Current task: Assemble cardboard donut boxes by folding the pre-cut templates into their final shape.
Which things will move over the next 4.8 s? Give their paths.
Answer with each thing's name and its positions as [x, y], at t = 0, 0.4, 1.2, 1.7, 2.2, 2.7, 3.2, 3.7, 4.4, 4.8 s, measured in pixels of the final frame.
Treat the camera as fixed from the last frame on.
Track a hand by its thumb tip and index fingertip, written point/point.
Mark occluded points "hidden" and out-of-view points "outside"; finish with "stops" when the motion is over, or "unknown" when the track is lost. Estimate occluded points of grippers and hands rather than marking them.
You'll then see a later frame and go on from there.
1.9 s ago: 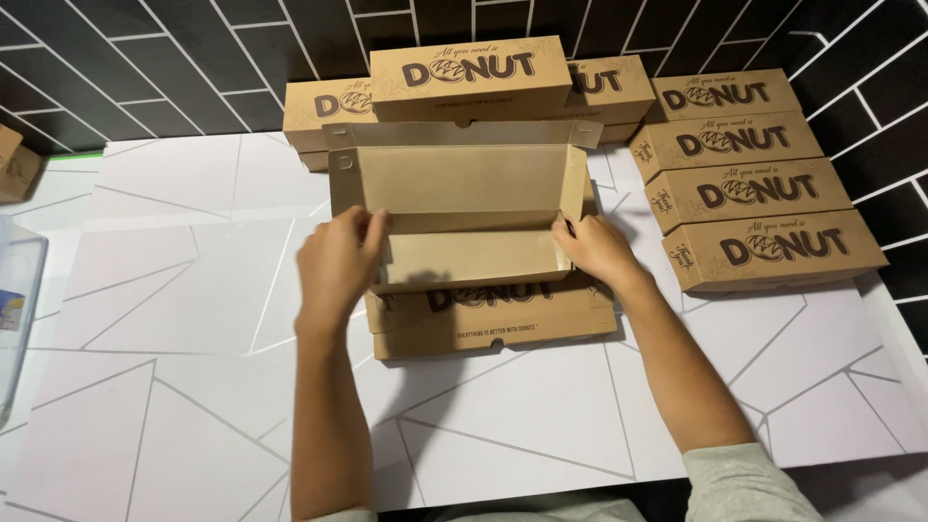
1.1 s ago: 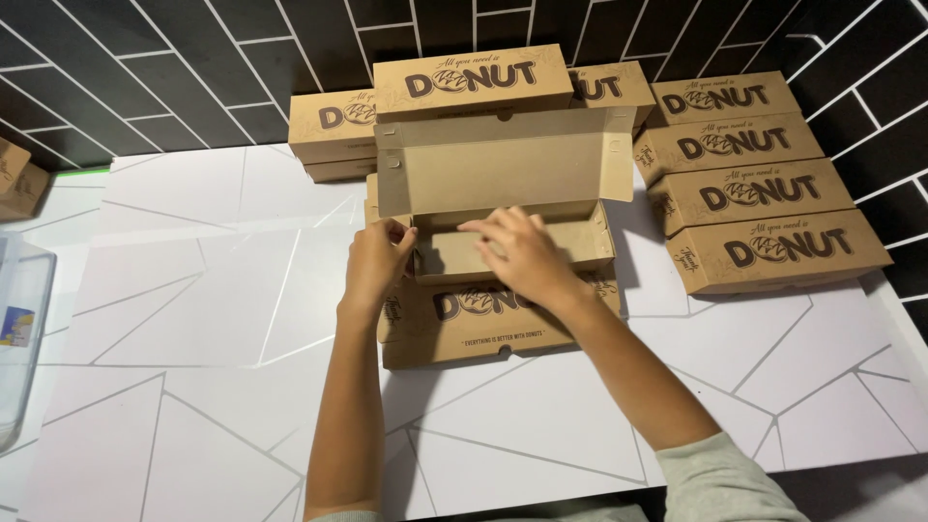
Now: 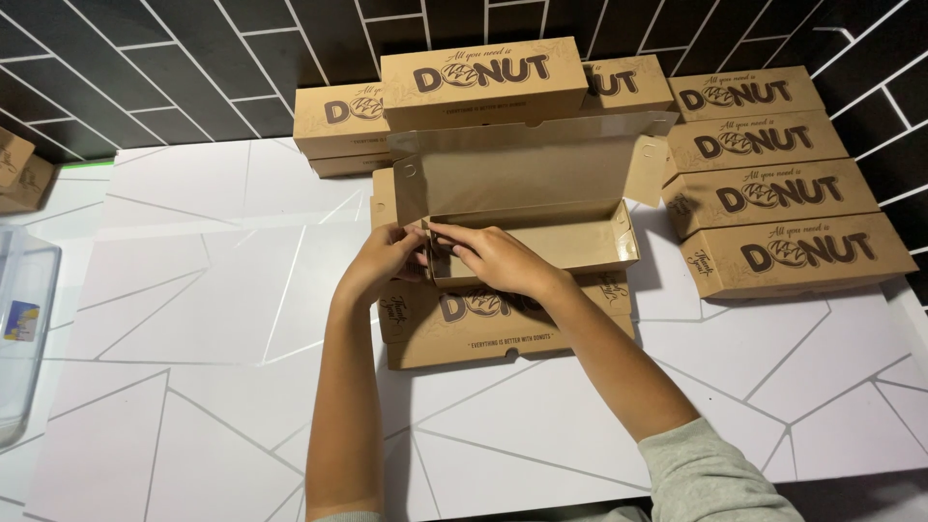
brown cardboard donut box: [528, 207] [528, 207] [484, 207] [408, 199] [409, 195] [406, 193] [412, 193] [420, 191] [514, 215] [605, 225]
left hand: [429, 233]/[426, 239] [438, 234]/[426, 227] [479, 229]/[462, 193] [499, 229]/[487, 219] [487, 236]/[485, 225] [490, 236]/[487, 230] [506, 242]/[502, 232] [518, 241]/[516, 230] [389, 212]/[394, 195] [484, 246]/[490, 230]
right hand: [462, 251]/[431, 228] [464, 254]/[439, 231] [601, 170]/[599, 152] [523, 237]/[504, 222] [526, 222]/[522, 211] [516, 237]/[509, 220] [514, 233]/[517, 221] [508, 251]/[517, 194] [614, 172]/[638, 166] [505, 245]/[510, 277]

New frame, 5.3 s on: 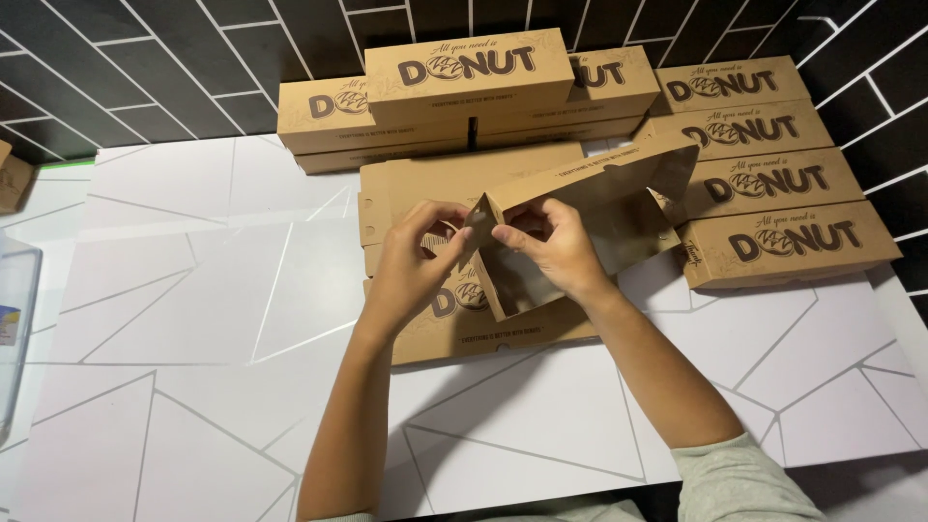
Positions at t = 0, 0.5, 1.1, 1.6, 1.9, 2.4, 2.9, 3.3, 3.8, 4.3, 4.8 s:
brown cardboard donut box: [587, 225] [585, 227] [549, 222] [489, 234] [496, 226] [491, 208] [488, 205] [510, 187] [864, 309] [811, 303] [782, 325]
left hand: [470, 233]/[468, 218] [479, 241]/[480, 221] [435, 227]/[423, 186] [363, 233]/[363, 198] [377, 235]/[386, 208] [400, 190]/[399, 181] [419, 216]/[389, 201] [412, 189]/[388, 165] [478, 257]/[460, 214] [471, 350]/[456, 288] [469, 353]/[460, 292]
right hand: [495, 231]/[507, 219] [505, 225]/[500, 210] [499, 253]/[470, 233] [605, 216]/[607, 160] [612, 204]/[602, 202] [577, 194]/[569, 167] [568, 209]/[566, 157] [585, 184]/[612, 155] outside [922, 317]/outside [646, 297]/[631, 293]

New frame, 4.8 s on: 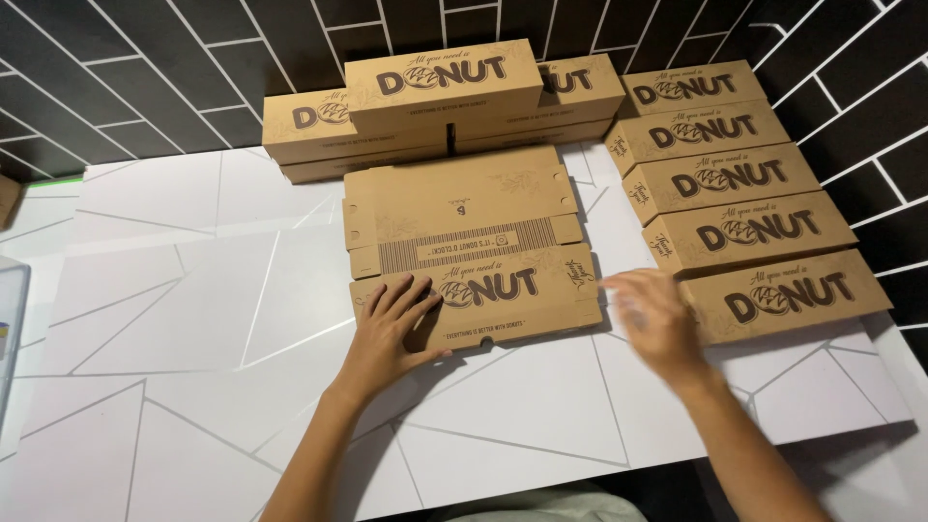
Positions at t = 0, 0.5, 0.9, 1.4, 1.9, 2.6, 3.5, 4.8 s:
flat cardboard donut box template: [468, 242] [451, 262] [416, 251] [431, 257] [424, 275] [462, 210] [428, 284] [436, 278]
left hand: [450, 357]/[440, 298] [442, 348]/[434, 299] [421, 304]/[423, 284] [375, 290]/[390, 268] [360, 278]/[371, 267] [265, 204]/[274, 210] [463, 358]/[453, 346] [461, 344]/[418, 292]
right hand: [617, 294]/[603, 292] [506, 336]/[496, 304] [491, 298]/[485, 276] [549, 268]/[534, 257] [595, 272]/[550, 251] [682, 157]/[663, 161] [539, 225]/[546, 194] [484, 357]/[501, 287]

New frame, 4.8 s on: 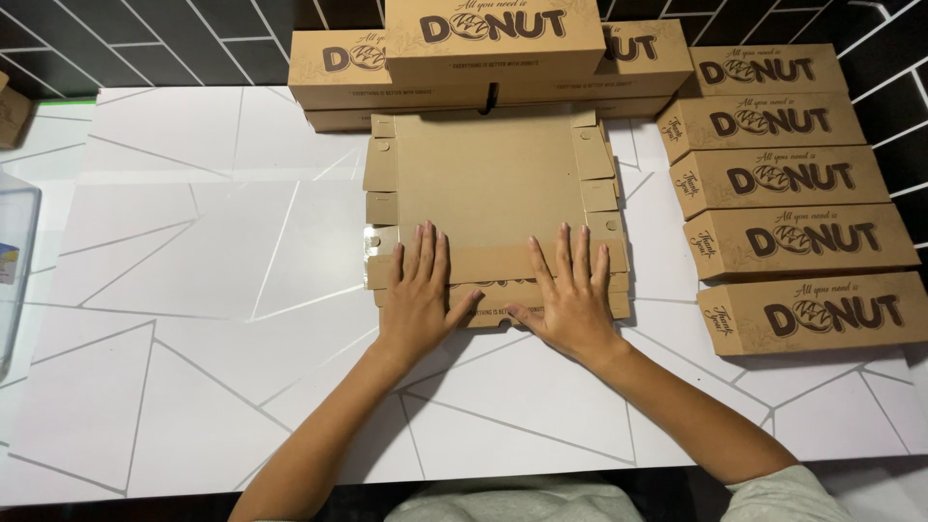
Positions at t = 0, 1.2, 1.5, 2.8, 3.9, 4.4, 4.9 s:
left hand: [482, 294]/[444, 237] [486, 303]/[477, 248] [478, 289]/[451, 234] [499, 307]/[483, 251] [429, 285]/[430, 261] [388, 224]/[369, 217] [383, 210]/[378, 201]
right hand: [504, 309]/[530, 241] [519, 306]/[521, 252] [518, 299]/[547, 238] [517, 304]/[512, 256] [578, 274]/[576, 253] [610, 222]/[624, 219] [605, 216]/[619, 211]

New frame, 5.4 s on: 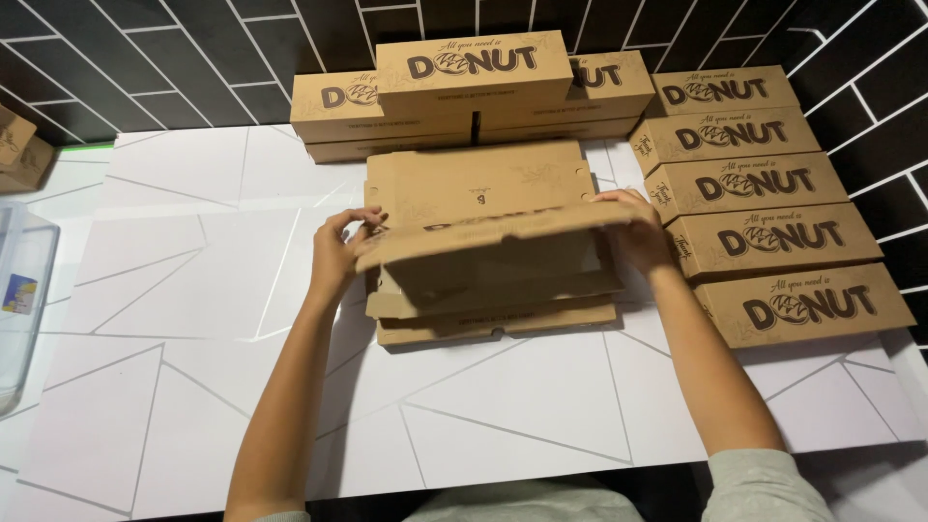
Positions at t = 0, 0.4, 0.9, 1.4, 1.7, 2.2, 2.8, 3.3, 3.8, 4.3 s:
flat cardboard donut box template: [493, 254] [491, 257] [490, 275] [488, 272] stops
left hand: [376, 229]/[384, 222] [431, 209]/[440, 187] [479, 269]/[472, 232] [476, 250]/[443, 212] [477, 251]/[448, 213] [473, 251]/[444, 212] [482, 256]/[480, 216] [479, 250]/[447, 210] [476, 251]/[459, 212] [476, 251]/[466, 213]
right hand: [599, 216]/[593, 196] [546, 190]/[527, 183] [483, 271]/[470, 237] [491, 242]/[515, 202] [482, 250]/[490, 212] [486, 245]/[508, 204] [485, 252]/[479, 220] [493, 241]/[505, 199] [483, 256]/[490, 211] [484, 261]/[474, 231]

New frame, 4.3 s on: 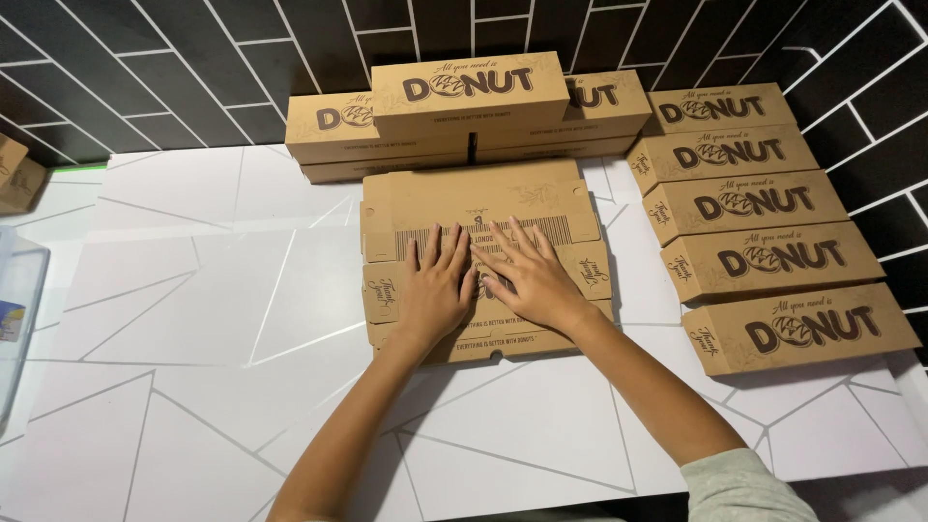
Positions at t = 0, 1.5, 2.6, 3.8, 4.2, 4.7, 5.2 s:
flat cardboard donut box template: [486, 289] [488, 291] [492, 297] [478, 240] stops
left hand: [476, 271]/[466, 233] [478, 272]/[458, 234] [458, 345]/[469, 324] [458, 228]/[426, 194] [469, 237]/[449, 200] stops
right hand: [484, 282]/[474, 251] [493, 266]/[510, 225] [537, 343]/[512, 310] [485, 228]/[497, 190] [486, 233]/[500, 192] [481, 235]/[490, 198] [483, 239]/[475, 204]

